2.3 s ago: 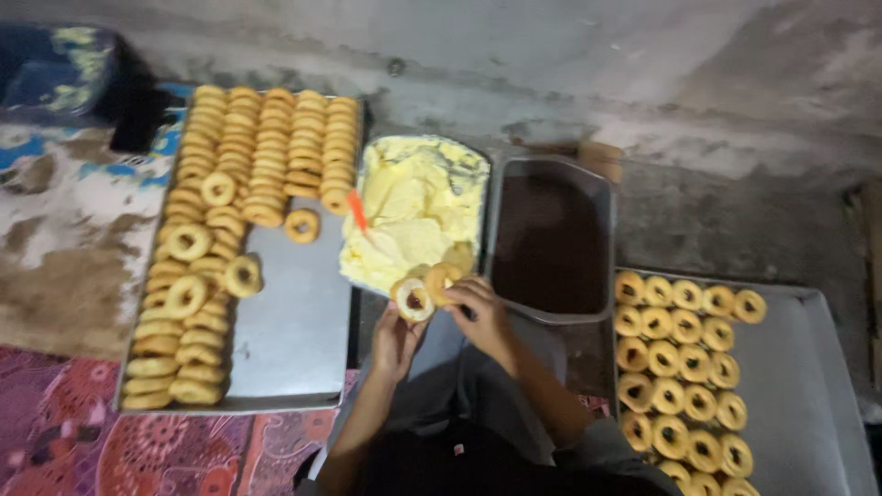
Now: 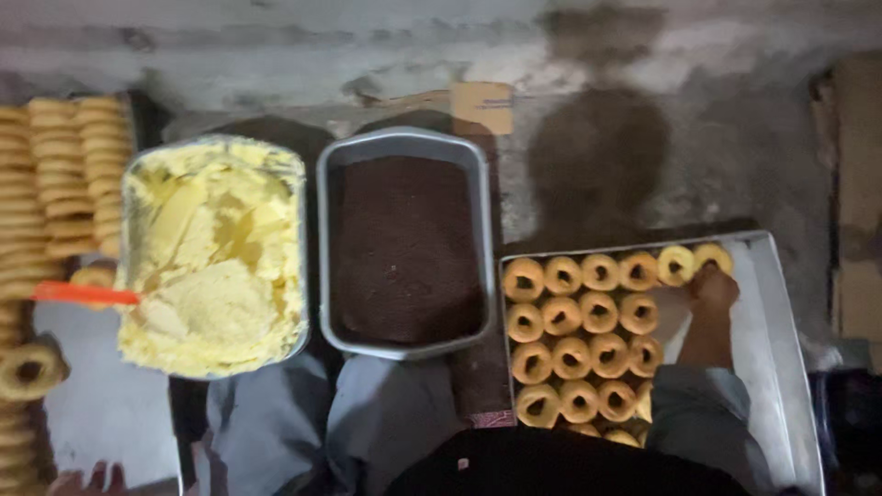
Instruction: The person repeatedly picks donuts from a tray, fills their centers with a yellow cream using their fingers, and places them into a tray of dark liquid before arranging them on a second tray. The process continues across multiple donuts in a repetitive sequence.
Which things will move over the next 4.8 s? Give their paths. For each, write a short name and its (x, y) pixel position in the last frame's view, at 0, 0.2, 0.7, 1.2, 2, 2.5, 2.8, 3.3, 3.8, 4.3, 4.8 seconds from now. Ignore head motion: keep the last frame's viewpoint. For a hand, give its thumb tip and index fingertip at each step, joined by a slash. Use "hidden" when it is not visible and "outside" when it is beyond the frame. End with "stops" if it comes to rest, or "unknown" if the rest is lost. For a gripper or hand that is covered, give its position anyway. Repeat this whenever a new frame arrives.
ring donut: (94, 280) (94, 280) (136, 288) (112, 370) (237, 376) (223, 338) (217, 371) (262, 351) (440, 265) (421, 254) (473, 263)
ring donut: (29, 371) (29, 371) (29, 371) (83, 395) (180, 438) (190, 399) (190, 411) (207, 384) (362, 296) (377, 271) hidden
right hand: (716, 241)/(713, 250) (702, 236)/(722, 255) (642, 308)/(661, 295) (527, 352)/(536, 348) (228, 402)/(221, 374) (213, 382)/(192, 377) (207, 393)/(184, 390) (237, 407)/(212, 407) (422, 292)/(421, 278) (418, 289)/(418, 270) (491, 289)/(485, 281)

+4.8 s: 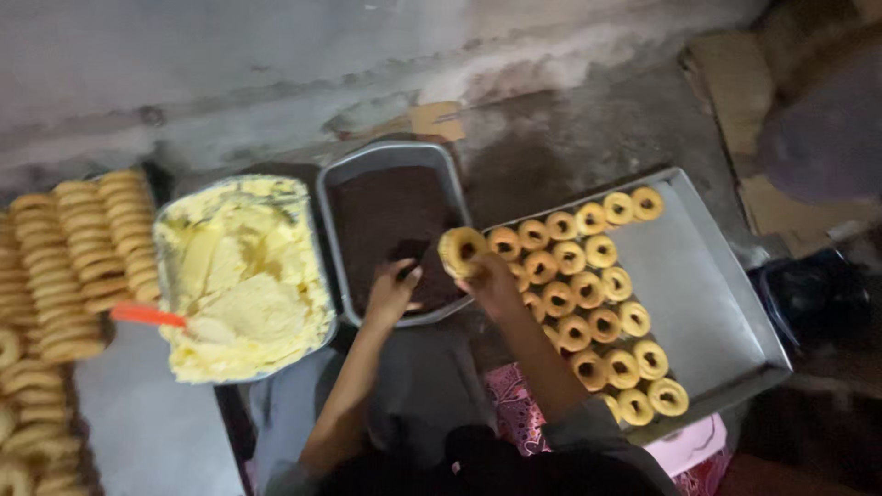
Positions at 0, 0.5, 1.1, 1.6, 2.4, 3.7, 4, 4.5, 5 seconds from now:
ring donut: (463, 252) (689, 248) (671, 196) stops
ring donut: hidden hidden hidden hidden (172, 416) (249, 331) (240, 405) (265, 332) (302, 364)
ring donut: hidden hidden hidden hidden (153, 440) (262, 422) (251, 418) (259, 397) (306, 373)
left hand: (413, 270)/(409, 259) (293, 352)/(285, 343) (234, 419)/(219, 415) (136, 427)/(101, 445) (162, 432)/(136, 448) (227, 418)/(254, 409) (221, 410)/(243, 387) (228, 409)/(248, 384) (291, 373)/(302, 349)
right hand: (486, 255)/(479, 252) (698, 233)/(695, 232) (698, 183)/(703, 188) (557, 269)/(581, 268) (280, 414)/(278, 379) (251, 357)/(235, 343) (248, 414)/(227, 407) (266, 365)/(249, 352) (316, 386)/(302, 374)

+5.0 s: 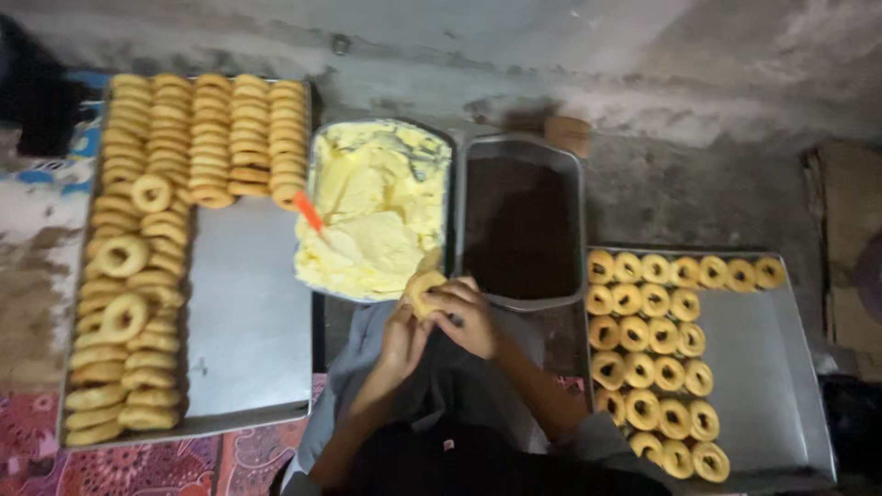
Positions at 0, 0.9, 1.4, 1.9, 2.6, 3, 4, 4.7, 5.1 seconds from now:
ring donut: (426, 292) (517, 237) (656, 292) (725, 314) (713, 305) stops
ring donut: hidden hidden hidden hidden hidden hidden hidden (339, 342) (340, 324)
ring donut: hidden hidden hidden hidden hidden hidden (292, 382) (278, 397) (278, 397)
ring donut: hidden hidden hidden hidden hidden hidden (301, 362) (287, 381) (287, 381)
left hand: (405, 298)/(418, 282) (501, 242)/(514, 233) (514, 282)/(509, 259) (254, 385)/(238, 390) (121, 390)/(36, 443) (129, 372)/(70, 392) (257, 335)/(232, 332) (316, 326)/(327, 323) (316, 320)/(338, 309)
right hand: (439, 314)/(436, 297) (542, 246)/(550, 227) (674, 294)/(665, 293) (741, 302)/(730, 309) (661, 276)/(682, 270) (620, 319)/(632, 310) (524, 322)/(530, 312) (350, 364)/(347, 346) (362, 323)/(352, 307)

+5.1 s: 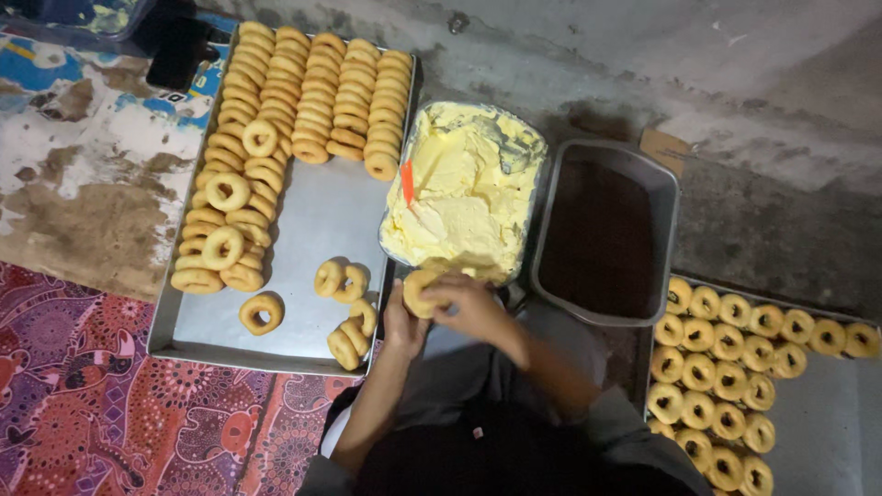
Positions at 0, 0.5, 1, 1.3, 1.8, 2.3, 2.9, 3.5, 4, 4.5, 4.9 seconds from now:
ring donut: (426, 291) (470, 249) (446, 277) (485, 239) (552, 266) (619, 258) (608, 252) (829, 420) (777, 397) stops
ring donut: (416, 303) (432, 292) (426, 291) (434, 291) (531, 282) (589, 210) hidden hidden hidden hidden hidden
ring donut: (343, 349) (343, 349) (343, 349) (343, 349) (343, 349) (343, 349) (343, 349) (343, 349) (343, 349) (340, 318) (313, 321)
ring donut: (354, 336) (354, 336) (354, 336) (354, 336) (354, 336) (354, 336) (354, 336) (354, 336) (354, 336) (341, 327) (331, 321)
left hand: (398, 283)/(419, 277) (413, 289)/(427, 278) (409, 287)/(427, 275) (412, 297)/(425, 281) (520, 278)/(532, 270) (588, 218)/(586, 207) (585, 253)/(599, 254) (381, 299)/(375, 287) (302, 348)/(280, 343) (354, 324)/(336, 324) (311, 325)/(290, 326)
right hand: (445, 294)/(441, 276) (463, 275)/(456, 259) (451, 307)/(444, 291) (470, 255)/(468, 243) (560, 283)/(564, 267) (636, 262)/(628, 255) (637, 260)/(644, 250) (850, 419)/(843, 418) (811, 394)/(817, 397) (578, 290)/(582, 267) (431, 311)/(424, 296)

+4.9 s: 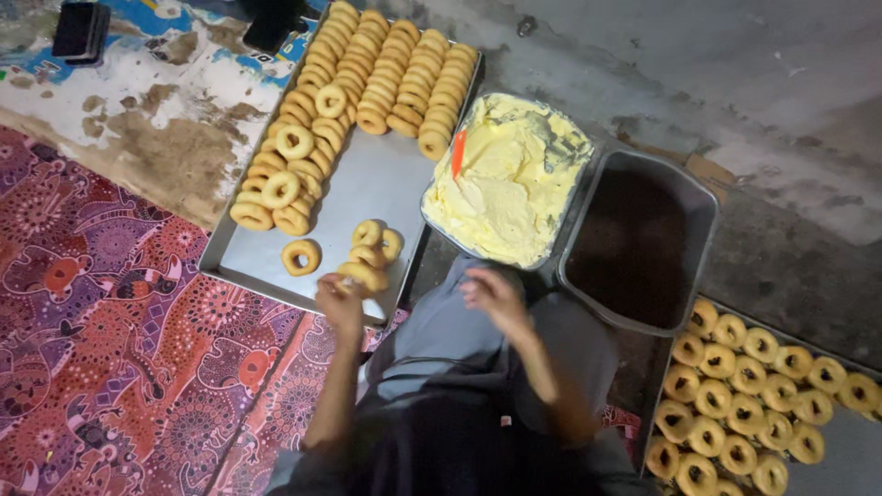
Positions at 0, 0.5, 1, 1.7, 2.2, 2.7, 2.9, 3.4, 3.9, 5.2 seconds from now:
ring donut: (361, 277) (480, 288) (461, 296) (519, 220) (518, 223) (484, 240) (498, 251) (526, 264) (545, 286) (654, 267)
ring donut: (374, 283) (364, 275) (423, 292) (447, 266) (464, 266) (463, 268) (465, 266) (477, 267) (517, 259) (626, 224)
left hand: (357, 281)/(338, 277) (374, 271)/(361, 281) (414, 292)/(421, 287) (426, 260)/(446, 255) (443, 259)/(463, 254) (447, 260)/(463, 253) (448, 262)/(463, 254) (458, 261)/(476, 254) (512, 275)/(507, 270) (624, 226)/(623, 223)
right hand: (473, 289)/(468, 275) (500, 282)/(493, 275) (469, 313)/(461, 301) (510, 242)/(515, 223) (506, 239)/(506, 223) (491, 261)/(490, 247) (489, 276)/(486, 255) (510, 284)/(512, 256) (551, 301)/(553, 267) (673, 279)/(669, 265)

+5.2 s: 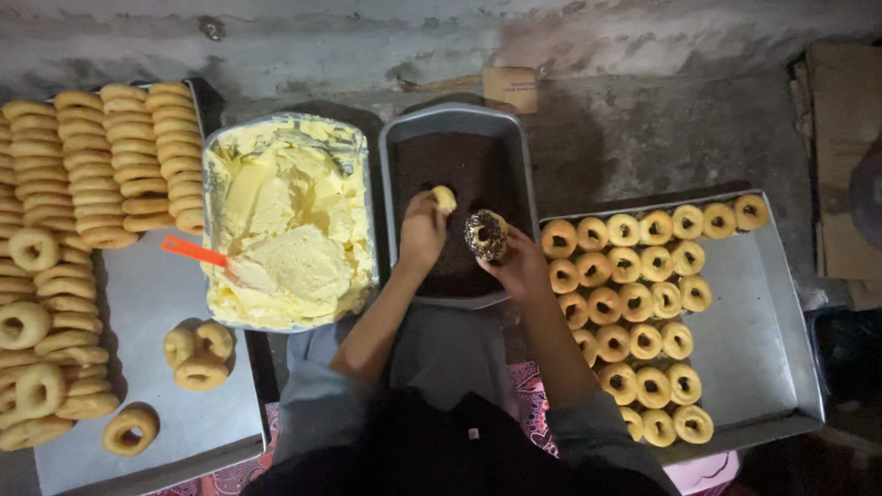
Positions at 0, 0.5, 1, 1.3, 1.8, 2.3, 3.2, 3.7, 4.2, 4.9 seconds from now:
ring donut: (485, 234) (466, 232) (697, 302) (728, 364) (692, 343) stops
ring donut: (201, 372) (201, 372) (201, 372) (201, 372) (201, 372) (201, 372) (304, 373) (301, 271) (314, 275) (305, 323)
ring donut: (214, 342) (214, 342) (214, 342) (214, 342) (214, 342) (214, 342) (304, 402) (283, 347) (289, 341) (307, 333)
left hand: (438, 207)/(437, 202) (442, 241)/(455, 234) (382, 310)/(387, 280) (236, 397)/(233, 383) (329, 404)/(303, 384) (313, 384)/(292, 355) (268, 387)/(297, 373) (243, 351)/(268, 341) (245, 348)/(271, 328) (281, 342)/(299, 319)
right hand: (510, 234)/(502, 218) (488, 237)/(497, 214) (707, 310)/(701, 299) (742, 359)/(740, 351) (706, 321)/(750, 323) (594, 305)/(614, 299) (301, 377)/(291, 356) (300, 301)/(288, 288) (301, 310)/(290, 296) (306, 358)/(292, 342)

